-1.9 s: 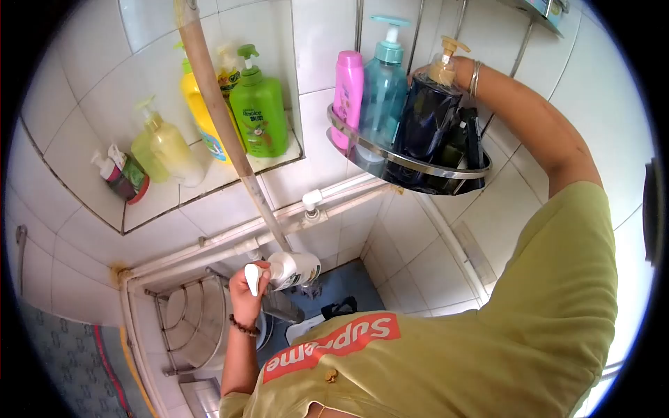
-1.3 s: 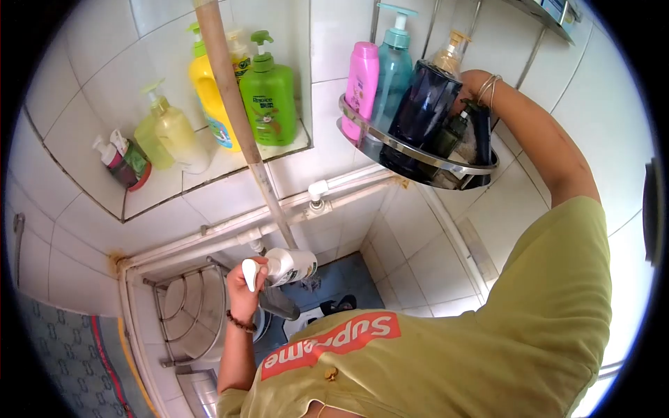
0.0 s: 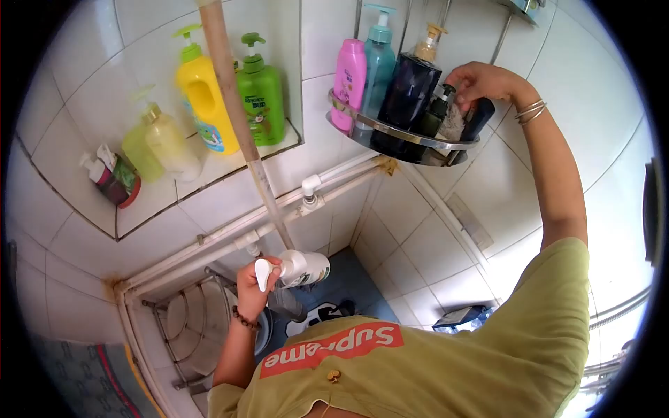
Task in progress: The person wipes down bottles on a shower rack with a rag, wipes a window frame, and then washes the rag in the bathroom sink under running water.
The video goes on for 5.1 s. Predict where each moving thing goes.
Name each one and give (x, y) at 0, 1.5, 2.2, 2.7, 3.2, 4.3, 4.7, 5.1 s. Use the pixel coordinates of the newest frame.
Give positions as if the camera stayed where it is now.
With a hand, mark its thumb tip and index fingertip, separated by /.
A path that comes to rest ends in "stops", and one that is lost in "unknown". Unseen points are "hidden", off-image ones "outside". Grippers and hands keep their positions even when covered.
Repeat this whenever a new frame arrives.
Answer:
gray-beige rag: (452, 123) (517, 87) (482, 194) (449, 191) (451, 197) (442, 202) (442, 201) (449, 223)
white pump bottle: (300, 269) (294, 270) (311, 268) (311, 270) (319, 267) (308, 263) (313, 263) (305, 269)
left hand: (279, 267)/(279, 262) (273, 267)/(273, 261) (288, 263)/(289, 257) (290, 265)/(291, 260) (300, 261)/(301, 256) (289, 260)/(290, 256) (295, 259)/(295, 255) (286, 266)/(286, 260)
right hand: (462, 99)/(457, 95) (574, 51)/(560, 41) (503, 154)/(515, 159) (460, 170)/(480, 156) (468, 163)/(478, 151) (454, 179)/(463, 144) (458, 183)/(453, 166) (467, 211)/(462, 188)

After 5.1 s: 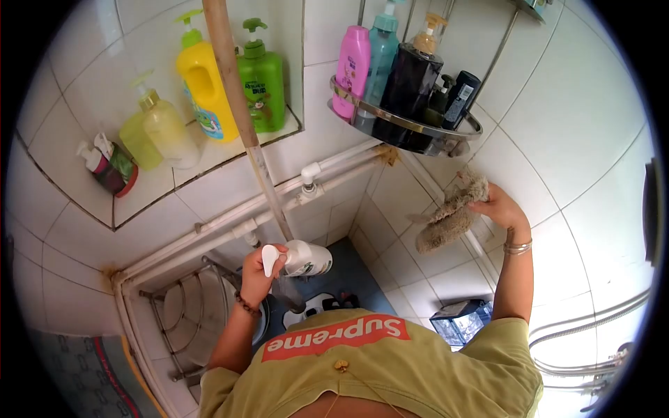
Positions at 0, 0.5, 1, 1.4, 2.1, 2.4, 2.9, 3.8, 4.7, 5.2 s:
gray-beige rag: (452, 214) (451, 206) (418, 179) (412, 196) (465, 204) (442, 190) (451, 205) (409, 185) (431, 166) (423, 182)
white pump bottle: (304, 258) (302, 258) (297, 257) (306, 255) (303, 257) (296, 255) (305, 256) (276, 252) (277, 259) (268, 243)
gray squeeze tube: (289, 294) (286, 294) (281, 292) (288, 290) (287, 291) (281, 289) (289, 292) (257, 288) (259, 297) (249, 288)
left hand: (285, 255)/(286, 249) (282, 254)/(283, 250) (277, 254)/(278, 250) (286, 250)/(287, 246) (282, 251)/(283, 247) (277, 249)/(277, 245) (284, 252)/(285, 247) (251, 250)/(252, 245) (253, 257)/(253, 253) (229, 239)/(232, 233)
right hand: (470, 202)/(465, 179) (467, 166)/(483, 150) (432, 175)/(447, 147) (432, 165)/(441, 154) (478, 170)/(490, 152) (466, 140)/(468, 139) (460, 163)/(453, 149) (436, 165)/(433, 138) (435, 184)/(453, 153) (439, 163)/(453, 139)

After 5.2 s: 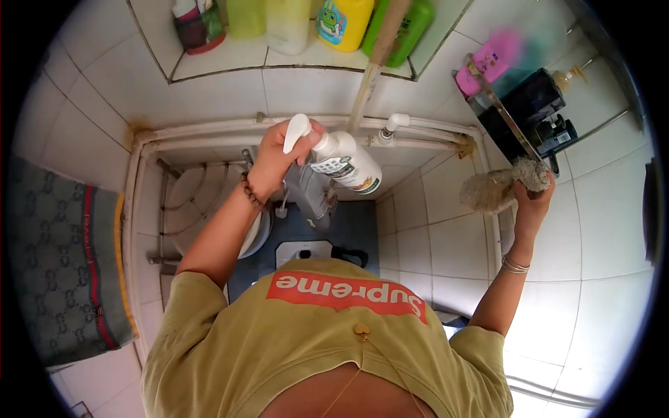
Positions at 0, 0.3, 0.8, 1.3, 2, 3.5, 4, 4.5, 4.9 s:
gray-beige rag: (500, 186) (481, 215) (467, 227) (482, 263) (481, 255) (568, 169) (607, 168) (487, 199) (399, 159)
white pump bottle: (344, 161) (367, 145) (550, 169) (614, 188) (582, 121) (582, 121) (582, 121) (582, 121) (561, 200)
gray squeeze tube: (310, 194) (322, 176) (520, 178) (583, 191) (544, 159) (378, 201) (391, 220) (433, 237) (382, 205)
left hand: (318, 135)/(322, 130) (344, 98)/(348, 100) (599, 131)/(580, 128) (640, 177)/(631, 165) (589, 130)/(587, 123) (386, 137)/(393, 138) (415, 175)/(422, 157) (472, 209)/(477, 195) (405, 166)/(406, 158)
right hand: (521, 179)/(540, 167) (493, 213)/(509, 187) (485, 247)/(503, 222) (506, 253)/(511, 252) (499, 251)/(503, 250) (591, 116)/(597, 113) unknown

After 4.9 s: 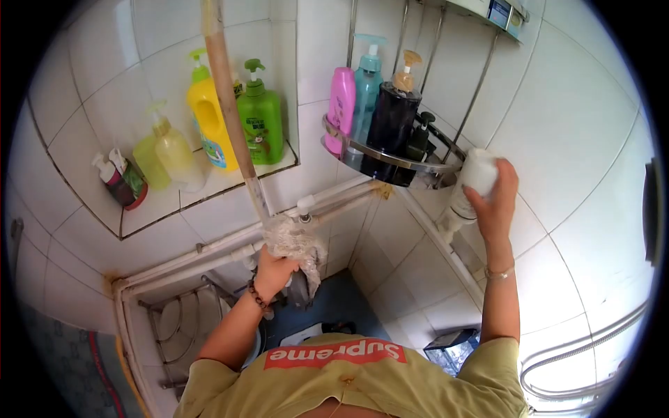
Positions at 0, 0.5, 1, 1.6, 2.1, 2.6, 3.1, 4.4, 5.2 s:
gray-beige rag: (296, 247) (351, 261) (426, 251) (423, 235) (403, 239) (367, 227) (359, 256) (291, 259) (289, 262)
white pump bottle: (473, 186) (462, 199) (464, 192) (462, 183) (443, 198) (404, 245) (393, 251) (522, 98) (451, 81)
gray squeeze tube: (299, 289) (334, 304) (414, 294) (412, 275) (393, 278) (352, 274) hidden hidden hidden
left hand: (304, 249)/(302, 243) (357, 261)/(353, 260) (431, 241)/(427, 255) (425, 225)/(428, 236) (408, 232)/(407, 242) (375, 237)/(377, 237) (368, 281)/(375, 262) (295, 261)/(293, 254) (289, 258)/(288, 267)
right hand: (478, 183)/(499, 162) (464, 176)/(482, 162) (466, 174)/(483, 164) (463, 192)/(479, 165) (429, 220)/(466, 180) (408, 262)/(408, 222) (389, 266)/(392, 225) (515, 101)/(555, 92) (460, 98)/(483, 81)

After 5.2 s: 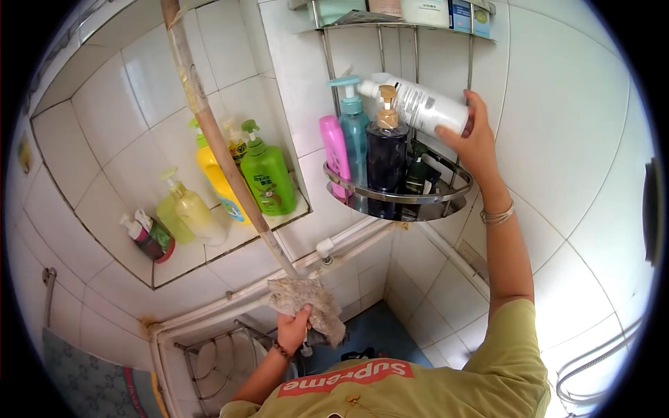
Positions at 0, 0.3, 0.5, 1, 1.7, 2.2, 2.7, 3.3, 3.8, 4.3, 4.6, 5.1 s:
gray-beige rag: (308, 305) (305, 305) (299, 307) (303, 308) (305, 306) (305, 310) (305, 315) (304, 313) (305, 311) (298, 314) (292, 316) (292, 319)
white pump bottle: (426, 109) (415, 134) (374, 104) (376, 101) (374, 107) stops
gray squeeze tube: hidden hidden hidden (340, 331) (326, 337) (317, 341) (317, 347) (316, 345) (335, 336) (330, 335) (320, 339) (320, 338)
small dark blue bottle: hidden hidden hidden hidden hidden (439, 160) (430, 183) (451, 155) (452, 175) (435, 175) stops
left hand: (307, 302)/(307, 309) (307, 306)/(306, 303) (299, 307)/(297, 311) (303, 307)/(301, 312) (304, 305)/(304, 309) (306, 307)/(306, 306) (306, 313)/(305, 312) (304, 310)/(305, 315) (305, 308)/(305, 315) (298, 310)/(298, 314) (292, 313)/(291, 317) (291, 316)/(291, 318)
right hand: (444, 121)/(466, 95) (428, 141)/(430, 103) (408, 128)/(405, 100) (412, 158)/(404, 147) (441, 184)/(433, 164) (462, 142)/(465, 125) (451, 175)/(447, 167) (448, 138)/(462, 116) (459, 155)/(461, 127) (422, 128)/(420, 122) (409, 142)/(407, 149) (417, 152)/(412, 156)

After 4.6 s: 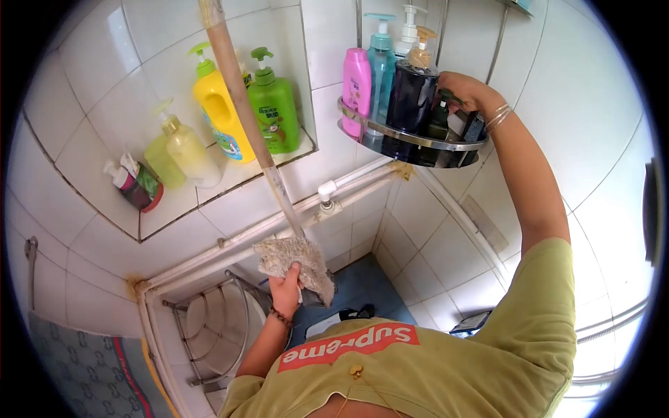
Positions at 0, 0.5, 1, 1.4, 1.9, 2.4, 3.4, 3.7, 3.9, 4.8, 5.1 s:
gray squeeze tube: (324, 289) (324, 288) (327, 289) (326, 288) (317, 296) (317, 297) (319, 297) (320, 296) (320, 298) (313, 302) (309, 301)
white and light blue tube: hidden hidden hidden (458, 116) (449, 63) (454, 45) (478, 68) (468, 91) (462, 87) hidden hidden
right hand: (432, 88)/(428, 95) (436, 100)/(430, 103) (432, 95)/(429, 100) (430, 104)/(437, 109) (453, 78)/(448, 65) (459, 70)/(456, 47) (472, 55)/(472, 46) (468, 66)/(465, 58) (466, 68)/(458, 62) (437, 104)/(443, 104) (434, 114)/(443, 112)

